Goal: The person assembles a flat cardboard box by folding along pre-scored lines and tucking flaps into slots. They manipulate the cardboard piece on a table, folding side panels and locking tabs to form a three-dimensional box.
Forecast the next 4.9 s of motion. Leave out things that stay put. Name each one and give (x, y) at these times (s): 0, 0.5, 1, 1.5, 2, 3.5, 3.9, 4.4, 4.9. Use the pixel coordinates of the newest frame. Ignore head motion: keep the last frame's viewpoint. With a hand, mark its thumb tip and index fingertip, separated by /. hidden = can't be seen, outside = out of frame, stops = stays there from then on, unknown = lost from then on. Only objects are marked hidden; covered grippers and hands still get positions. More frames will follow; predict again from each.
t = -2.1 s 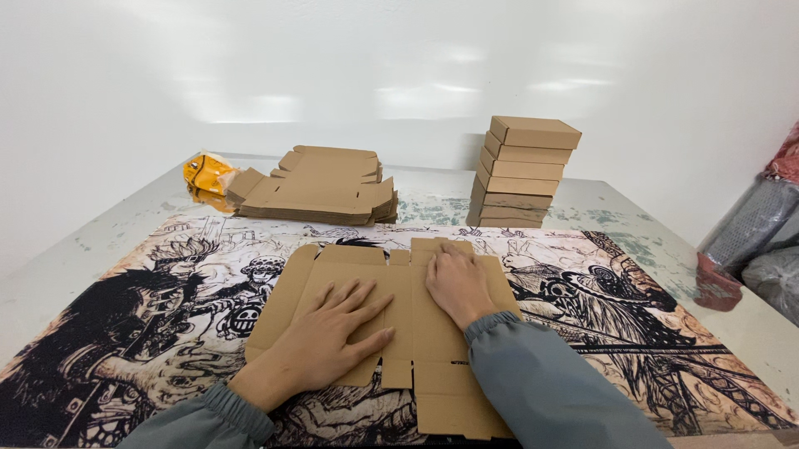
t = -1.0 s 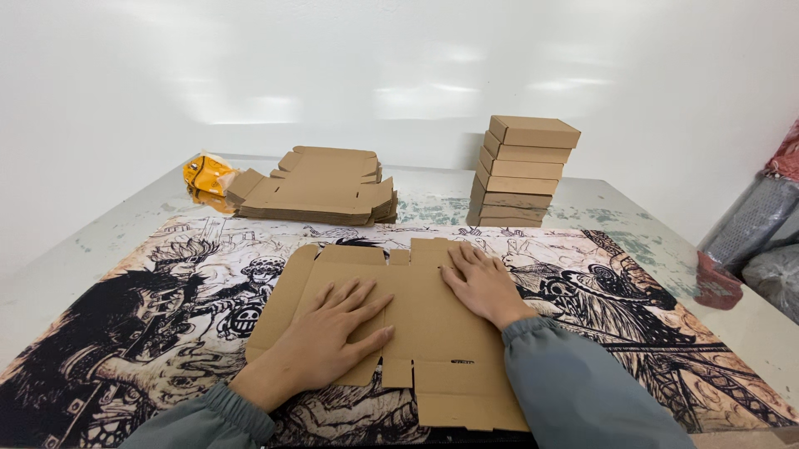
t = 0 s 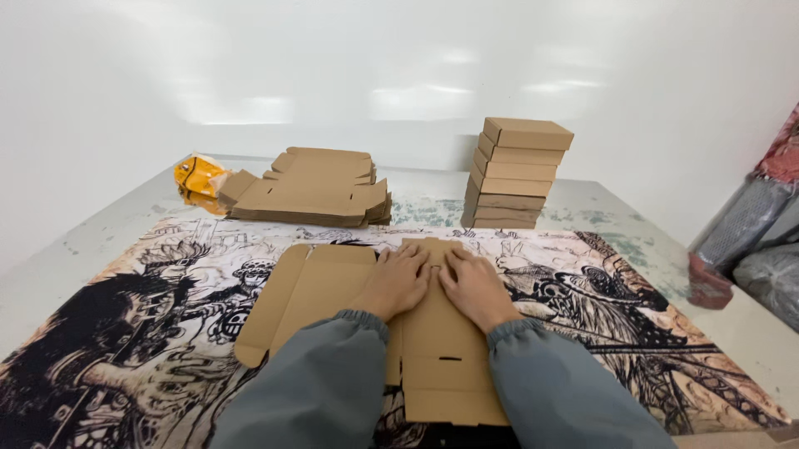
left hand: (429, 266)/(428, 254) (425, 277)/(425, 273) (430, 279)/(425, 269) stops
right hand: (440, 266)/(443, 256) (448, 274)/(447, 264) (447, 278)/(443, 273) (476, 274)/(477, 280) (467, 274)/(472, 283) (463, 281)/(461, 263) stops

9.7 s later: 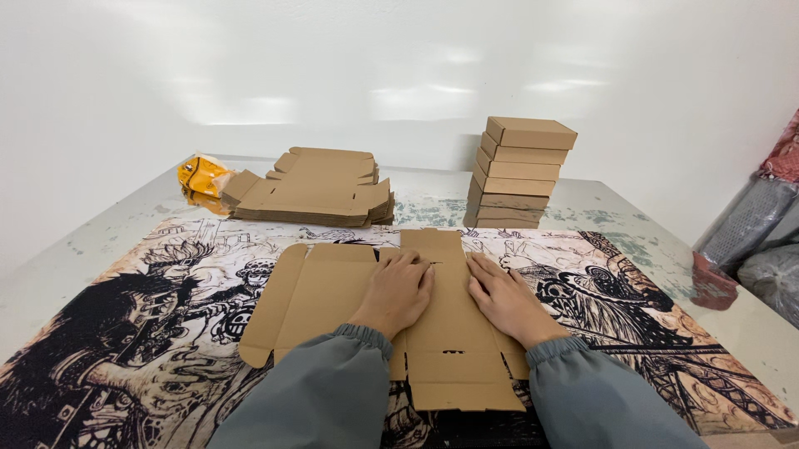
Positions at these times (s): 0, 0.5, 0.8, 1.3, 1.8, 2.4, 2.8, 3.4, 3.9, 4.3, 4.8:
left hand: (430, 272)/(429, 265) (431, 272)/(429, 267) (431, 274)/(428, 275) (432, 278)/(428, 270) (433, 276)/(428, 268) (432, 275)/(429, 266) (435, 275)/(429, 264) (438, 278)/(426, 269) (442, 277)/(428, 260) (437, 276)/(426, 264) (439, 285)/(423, 267)
right hand: (469, 278)/(466, 262) (471, 279)/(464, 264) (471, 278)/(464, 264) (473, 275)/(466, 259) (475, 276)/(463, 263) (475, 278)/(465, 261) (472, 280)/(463, 265) (476, 286)/(464, 267) (482, 288)/(465, 269) (487, 306)/(471, 286) (489, 340)/(480, 296)

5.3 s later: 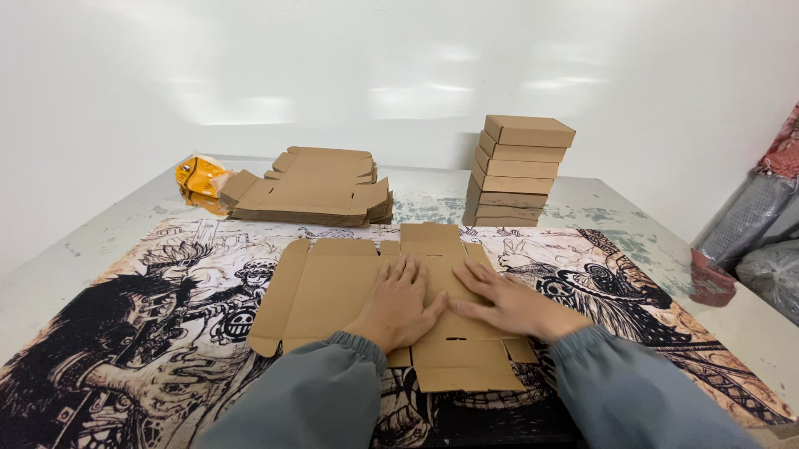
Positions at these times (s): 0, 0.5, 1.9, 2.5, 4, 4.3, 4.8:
flat brown cardboard box blank: (386, 294) (387, 296) (393, 290) (394, 289) (396, 289) (406, 290) (409, 293)
left hand: (444, 291)/(425, 267) (464, 345)/(435, 282) (439, 299)/(438, 274) (432, 288)/(431, 272) (334, 323)/(336, 282) (300, 300)/(320, 271) (275, 320)/(321, 294)
right hand: (447, 308)/(456, 274) (452, 278)/(448, 255) (442, 363)/(454, 287) (415, 322)/(429, 268) (493, 311)/(481, 285) (556, 322)/(495, 288) (544, 306)/(512, 292)

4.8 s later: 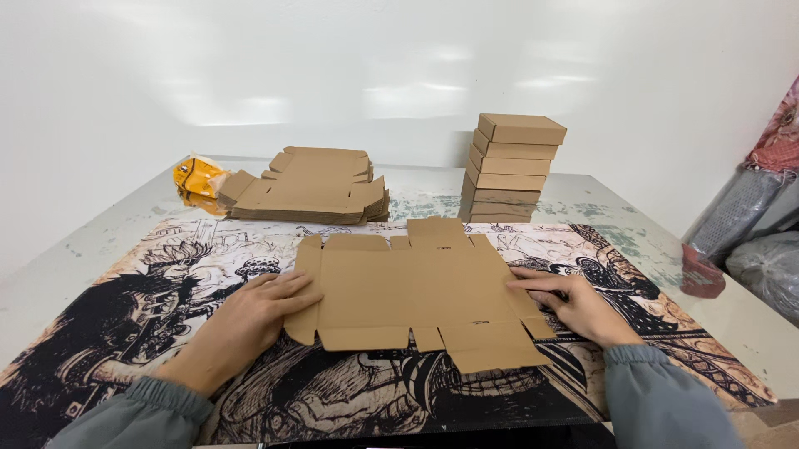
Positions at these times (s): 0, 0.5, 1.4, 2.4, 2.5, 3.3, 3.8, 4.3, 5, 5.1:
flat brown cardboard box blank: (407, 287) (432, 244) (417, 333) (416, 332) (416, 332) (427, 324) stops
left hand: (278, 315)/(322, 289) (280, 246)/(271, 209) (336, 314)/(331, 279) (333, 313)/(331, 281) (333, 314)/(331, 281) (351, 304)/(346, 287) (452, 284)/(448, 265) (452, 284)/(454, 282) (456, 285)/(458, 278) (456, 284)/(460, 276)
right hand: (538, 298)/(507, 285) (595, 242)/(614, 263) (497, 289)/(500, 273) (511, 284)/(515, 292) (509, 285)/(513, 294) (506, 278)/(512, 285) (484, 270)/(480, 277) (472, 278)/(473, 287) (466, 264)/(475, 272) (467, 265)/(475, 274)

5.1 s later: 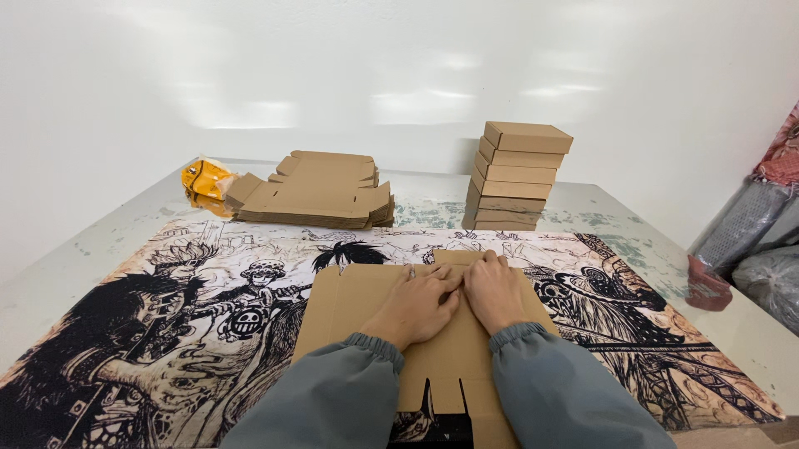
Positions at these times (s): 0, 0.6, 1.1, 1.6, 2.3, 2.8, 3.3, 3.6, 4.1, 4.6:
flat brown cardboard box blank: (427, 328) (424, 329) (425, 329) (424, 329) (425, 329) (424, 329) (426, 329) (425, 329) (426, 329) (444, 317)
left hand: (460, 291)/(463, 282) (443, 287)/(447, 268) (444, 281)/(446, 262) (440, 284)/(441, 258) (439, 285)/(438, 253) (439, 285)/(439, 253) (438, 285)/(442, 255) (434, 283)/(441, 256) (434, 286)/(443, 271) (399, 285)/(400, 271)
right hand: (470, 272)/(478, 281) (461, 270)/(468, 280) (450, 266)/(454, 273) (445, 271)/(447, 273) (498, 289)/(501, 296) (487, 294)/(485, 296) (448, 282)/(451, 291) (440, 286)/(446, 293) (441, 287)/(445, 290) (452, 271)/(457, 278)

